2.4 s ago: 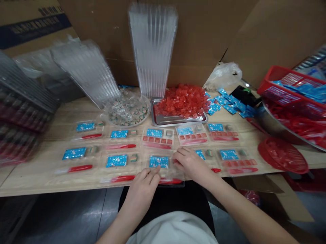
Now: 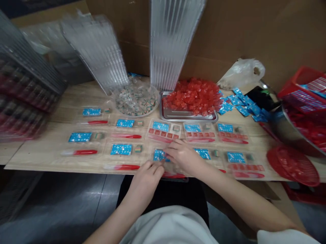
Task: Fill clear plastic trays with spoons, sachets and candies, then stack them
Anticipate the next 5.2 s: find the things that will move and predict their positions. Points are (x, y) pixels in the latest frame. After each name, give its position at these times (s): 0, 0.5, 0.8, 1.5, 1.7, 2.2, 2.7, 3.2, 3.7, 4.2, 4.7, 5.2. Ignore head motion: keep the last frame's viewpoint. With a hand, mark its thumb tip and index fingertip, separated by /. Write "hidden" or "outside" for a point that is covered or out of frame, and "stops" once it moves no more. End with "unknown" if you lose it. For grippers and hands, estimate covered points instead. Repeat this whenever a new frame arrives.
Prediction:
red square candy: hidden hidden (181, 129) (160, 154) (163, 163) stops
red square candy: hidden hidden hidden hidden (195, 111) (192, 123) (174, 141) (173, 144) (174, 146) (181, 146) (189, 152) hidden
left hand: (160, 174)/(163, 176) (160, 175)/(165, 173) (162, 176)/(164, 174) (160, 175)/(163, 175) (159, 175)/(164, 173) (170, 148)/(170, 137) (178, 146)/(176, 134) (176, 145)/(171, 139) (175, 148)/(176, 141) (187, 146)/(183, 143) (198, 152)/(192, 151) (146, 170)/(150, 168)
right hand: (165, 157)/(162, 154) (197, 112)/(199, 108) (179, 131)/(179, 130) (161, 152)/(159, 151) (193, 113)/(191, 112) (186, 122)/(186, 120) (182, 143)/(178, 143) (183, 147)/(180, 145) (185, 151)/(179, 149) (213, 152)/(209, 152) (268, 156)/(262, 146) (153, 154)/(152, 153)

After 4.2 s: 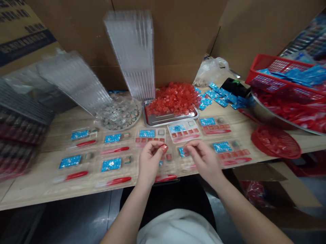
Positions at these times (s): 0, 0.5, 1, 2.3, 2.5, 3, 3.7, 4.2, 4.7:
clear plastic compartment tray: (165, 166) (159, 169) (153, 172) (157, 170) (160, 170) stops
red square candy: (164, 148) (170, 152) hidden (144, 171) stops
left hand: (166, 147)/(163, 145) (174, 150)/(172, 151) (136, 179)/(139, 176) (140, 157)/(139, 151) (158, 190)/(159, 172) (134, 157)/(139, 150) (117, 126)/(118, 123) (153, 134)/(155, 128) (168, 132)/(169, 125)
right hand: (189, 147)/(186, 148) (238, 140)/(231, 132) (141, 162)/(140, 161) (183, 167)/(181, 155) (186, 167)/(180, 165) (183, 151)/(182, 148) (191, 144)/(187, 143) (186, 102)/(191, 101) (169, 111)/(169, 107)

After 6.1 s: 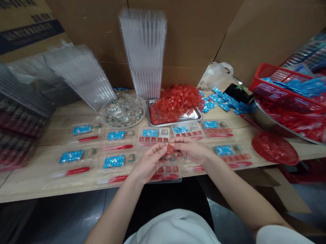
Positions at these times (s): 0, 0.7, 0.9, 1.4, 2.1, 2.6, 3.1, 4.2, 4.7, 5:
red square candy: (170, 147) (169, 157) (171, 157) stops
red square candy: hidden hidden hidden hidden (170, 159) (163, 156) stops
red square candy: hidden hidden hidden hidden hidden hidden (168, 131) (158, 155) stops
red square candy: hidden hidden hidden hidden hidden hidden hidden (168, 118) (166, 148) (162, 151)
left hand: (168, 147)/(167, 150) (157, 176)/(157, 172) (158, 175)/(158, 175) (157, 178)/(158, 176) (166, 164)/(167, 164) (157, 177)/(162, 173) (155, 178)/(161, 172) (153, 173)/(157, 165) (154, 174)/(155, 166) (153, 180)/(158, 176)
right hand: (170, 146)/(170, 148) (172, 154)/(167, 155) (172, 156)/(171, 158) (175, 118)/(174, 117) (177, 156)/(175, 152) (164, 155)/(163, 154) (169, 131)/(165, 131) (170, 120)/(167, 119) (167, 151)/(164, 145) (154, 157)/(150, 155)

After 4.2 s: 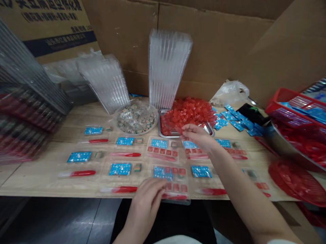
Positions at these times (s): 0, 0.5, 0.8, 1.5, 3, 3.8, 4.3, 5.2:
clear plastic compartment tray: (170, 180) (172, 184) (167, 185) (170, 180) (213, 191) (229, 184) (217, 186) (217, 186)
red square candy: (182, 171) (182, 171) (182, 171) (182, 171) (224, 186) (231, 183) (229, 183) (226, 183)
red square candy: (175, 171) (175, 171) (175, 171) (175, 171) (211, 184) (223, 183) (221, 183) (219, 182)
red square candy: (168, 170) (168, 170) (168, 170) (168, 170) (195, 181) (213, 182) stops
red square candy: (180, 130) (177, 163) (172, 164) (162, 168) (185, 180) (206, 182) stops
red square candy: hidden hidden hidden (175, 142) (173, 178) hidden hidden (198, 181)
left hand: (161, 188)/(167, 180) (162, 190)/(165, 182) (160, 196)/(165, 193) (157, 193)/(163, 190) (173, 189)/(176, 193) (206, 201)/(213, 192) (172, 181)/(180, 177) (153, 178)/(144, 159)
right hand: (182, 133)/(179, 131) (178, 166)/(175, 159) (162, 170)/(158, 167) (177, 146)/(175, 144) (230, 203)/(225, 173) (243, 193)/(236, 184) (156, 120)/(154, 119) (194, 130)/(192, 127)

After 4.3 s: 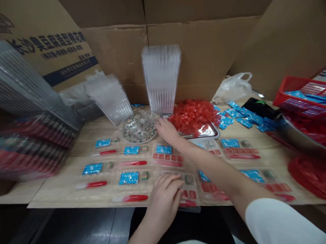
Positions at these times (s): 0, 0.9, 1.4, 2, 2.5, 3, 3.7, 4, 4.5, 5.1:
clear plastic compartment tray: hidden (175, 191) (176, 189) (185, 194) stops
red square candy: hidden hidden hidden (202, 164) (205, 170) (193, 175) (200, 178) (186, 183) (188, 187) (191, 189)
left hand: (178, 189)/(185, 184) (159, 187)/(148, 168) (152, 186)/(150, 188) (145, 170)/(144, 171) (191, 167)/(194, 165) (189, 178)/(189, 181) (177, 180)/(178, 178) (188, 186)/(184, 181) (189, 185)/(186, 181) (195, 197)/(190, 192)
right hand: (158, 128)/(156, 128) (198, 134)/(195, 131) (204, 132)/(206, 131) (208, 168)/(199, 157) (213, 173)/(207, 163) (196, 182)/(191, 170) (199, 185)/(196, 176) (194, 193)/(184, 182) (194, 183)/(188, 184) (246, 165)/(243, 168)

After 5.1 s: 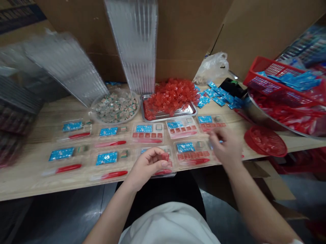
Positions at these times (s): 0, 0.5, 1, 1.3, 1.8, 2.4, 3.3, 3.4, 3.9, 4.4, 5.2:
red square candy: (167, 157) (178, 165) (168, 152) stops
red square candy: hidden hidden hidden (180, 114) (158, 155) (160, 152) stops
left hand: (168, 163)/(165, 159) (176, 161)/(176, 165) (155, 175)/(159, 168) (153, 173)/(158, 167) (150, 155)/(153, 152) (153, 172)/(157, 169) (155, 173)/(157, 169) (155, 173)/(157, 169) (155, 174)/(157, 169) (149, 164)/(153, 160) (162, 110)/(165, 104)
right hand: (214, 133)/(211, 136) (187, 173)/(180, 162) (167, 154)/(166, 154) (175, 117)/(175, 118) (159, 150)/(161, 154) (161, 152)/(160, 151) (167, 157)/(162, 155) (164, 156)/(161, 155) (224, 128)/(223, 126) (269, 127)/(268, 129) (178, 105)/(176, 102)

